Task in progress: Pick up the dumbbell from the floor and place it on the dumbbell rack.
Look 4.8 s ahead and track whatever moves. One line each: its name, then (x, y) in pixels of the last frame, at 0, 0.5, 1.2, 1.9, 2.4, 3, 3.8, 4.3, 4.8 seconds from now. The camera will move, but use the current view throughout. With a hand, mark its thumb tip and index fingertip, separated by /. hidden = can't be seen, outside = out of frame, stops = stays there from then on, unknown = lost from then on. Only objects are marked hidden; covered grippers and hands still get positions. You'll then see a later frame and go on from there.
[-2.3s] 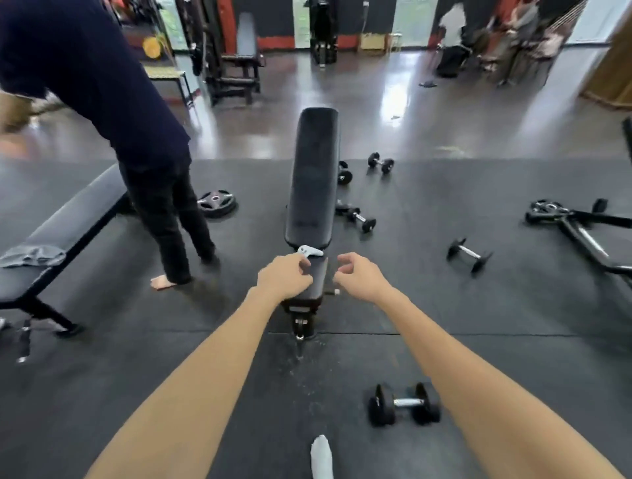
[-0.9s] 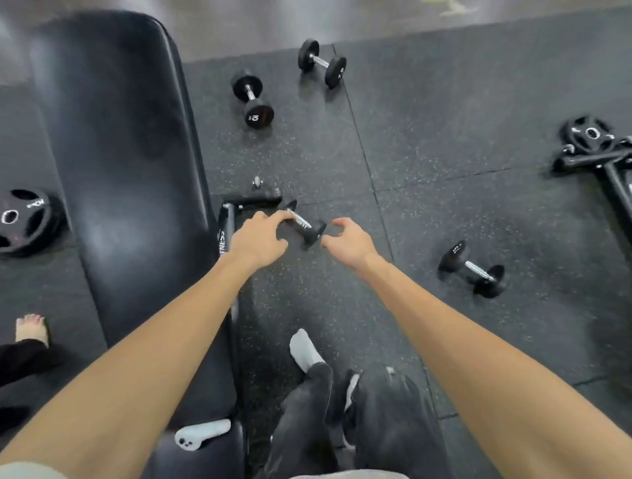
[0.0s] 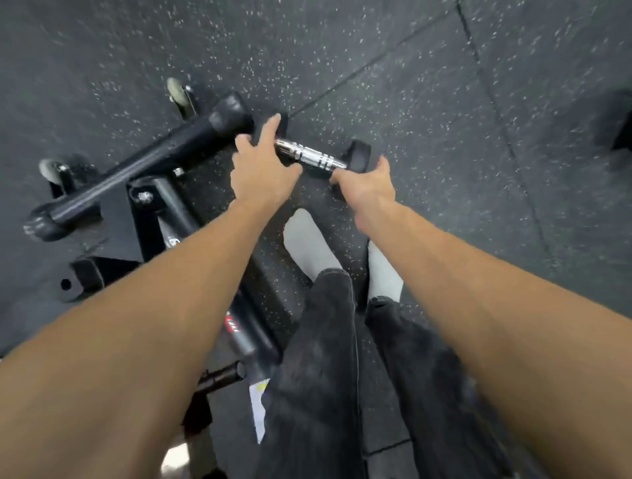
small black dumbbell with chrome handle: (310, 156) (308, 155) (361, 129) hidden hidden hidden hidden hidden outside
left hand: (296, 164)/(275, 115) (274, 153)/(260, 93) (322, 136)/(294, 99) unknown
right hand: (334, 173)/(380, 158) (330, 172)/(348, 176) (404, 154)/(418, 133) unknown

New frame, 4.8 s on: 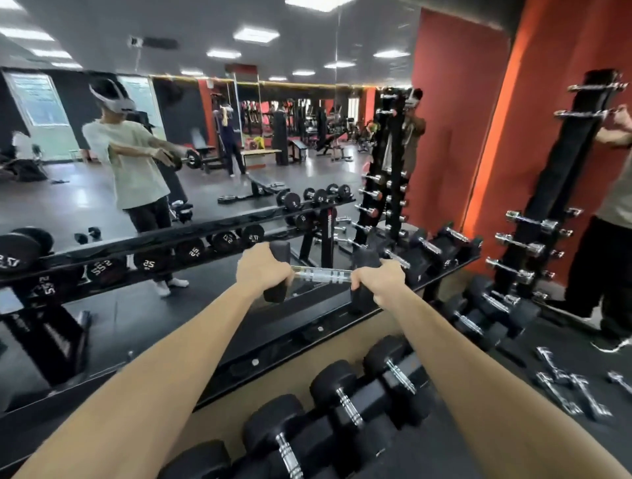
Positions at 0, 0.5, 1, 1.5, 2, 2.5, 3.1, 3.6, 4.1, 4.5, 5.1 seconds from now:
small black dumbbell with chrome handle: (322, 275) (350, 243) (363, 261) (360, 264) (362, 259) (362, 259) hidden hidden hidden hidden hidden
left hand: (293, 281)/(282, 265) (332, 251)/(328, 242) (347, 266)/(350, 258) (346, 267)/(344, 256) (357, 258)/(360, 248) (422, 252)/(426, 240) outside unknown
right hand: (350, 288)/(363, 270) (367, 260)/(386, 255) (371, 283)/(377, 283) (367, 282)/(374, 284) (388, 268)/(391, 269) (455, 254)/(455, 253) outside unknown

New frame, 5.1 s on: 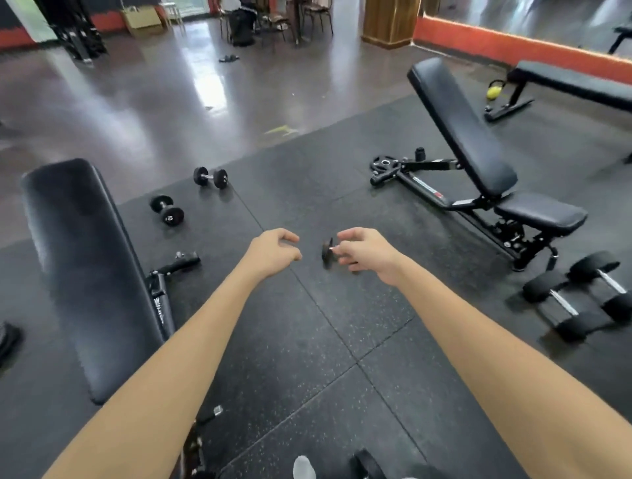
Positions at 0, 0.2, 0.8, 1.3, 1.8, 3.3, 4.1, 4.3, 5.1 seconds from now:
black dumbbell with chrome handle: (210, 178) (210, 178) (210, 178) (210, 178) (210, 178) (209, 175) (218, 172) (224, 168) (223, 148)
left hand: (298, 254)/(301, 243) (312, 215)/(314, 208) (322, 142)/(323, 141) (249, 96)/(249, 94) (197, 80)/(200, 79) (201, 168)/(197, 169) (210, 167)/(211, 167) (216, 161)/(219, 162) (215, 138)/(222, 139)
right hand: (338, 248)/(338, 238) (347, 214)/(349, 208) (344, 139)/(342, 136) (265, 90)/(265, 92) (214, 76)/(211, 77) (214, 170)/(218, 171) (223, 169)/(228, 171) (226, 165)/(232, 166) (220, 145)/(227, 147)

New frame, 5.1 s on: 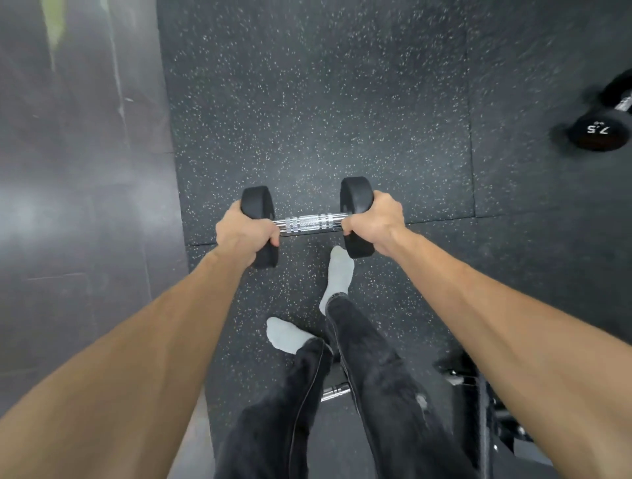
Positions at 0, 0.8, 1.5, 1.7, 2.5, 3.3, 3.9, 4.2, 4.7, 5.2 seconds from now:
black dumbbell with chrome handle: (309, 224) hidden hidden hidden outside outside outside outside outside outside

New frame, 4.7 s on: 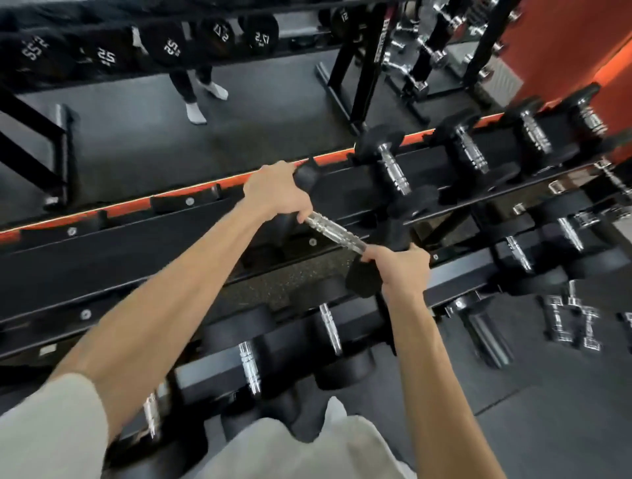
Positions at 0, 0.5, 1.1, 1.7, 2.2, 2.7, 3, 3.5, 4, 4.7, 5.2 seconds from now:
black dumbbell with chrome handle: (336, 233) (299, 197) (301, 195) (306, 200) (306, 200) hidden hidden hidden hidden hidden hidden
left hand: (305, 220)/(296, 191) (285, 175)/(295, 150) (295, 164)/(293, 133) (294, 155)/(299, 135) (133, 431)/(104, 413) unknown
right hand: (362, 252)/(381, 250) (306, 225)/(318, 242) (310, 207)/(330, 231) (345, 219)/(338, 225) (202, 423)/(205, 444) unknown

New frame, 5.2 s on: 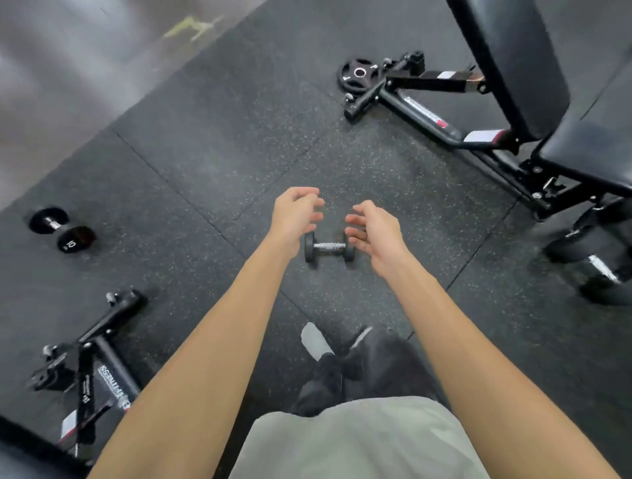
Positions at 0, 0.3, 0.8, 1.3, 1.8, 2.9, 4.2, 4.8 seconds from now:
black dumbbell with chrome handle: (329, 247) (329, 247) (329, 247) (329, 247) (330, 246) (336, 215) hidden hidden
left hand: (316, 200)/(319, 191) (312, 198)/(314, 193) (314, 220)/(316, 216) (321, 236)/(318, 232) (314, 247)/(302, 228) (322, 209)/(318, 200) unknown
right hand: (356, 208)/(352, 210) (344, 196)/(341, 198) (342, 216)/(341, 217) (336, 238)/(343, 229) (345, 245)/(357, 228) (349, 222)/(361, 215) unknown

